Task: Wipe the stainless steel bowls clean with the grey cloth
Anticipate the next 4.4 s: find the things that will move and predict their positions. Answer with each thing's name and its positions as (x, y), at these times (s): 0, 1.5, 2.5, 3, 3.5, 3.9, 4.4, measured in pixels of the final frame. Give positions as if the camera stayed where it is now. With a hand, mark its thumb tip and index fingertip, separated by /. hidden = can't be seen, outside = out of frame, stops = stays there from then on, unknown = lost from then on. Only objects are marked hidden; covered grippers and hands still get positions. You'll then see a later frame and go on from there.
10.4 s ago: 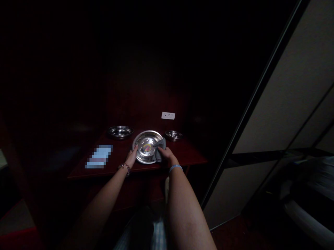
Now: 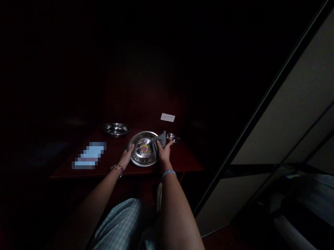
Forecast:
right hand: (158, 141)/(165, 137) (156, 144)/(158, 137) (157, 145)/(158, 139) (157, 145)/(158, 140) (157, 145)/(158, 142) (157, 143)/(157, 141) (154, 144)/(158, 138)

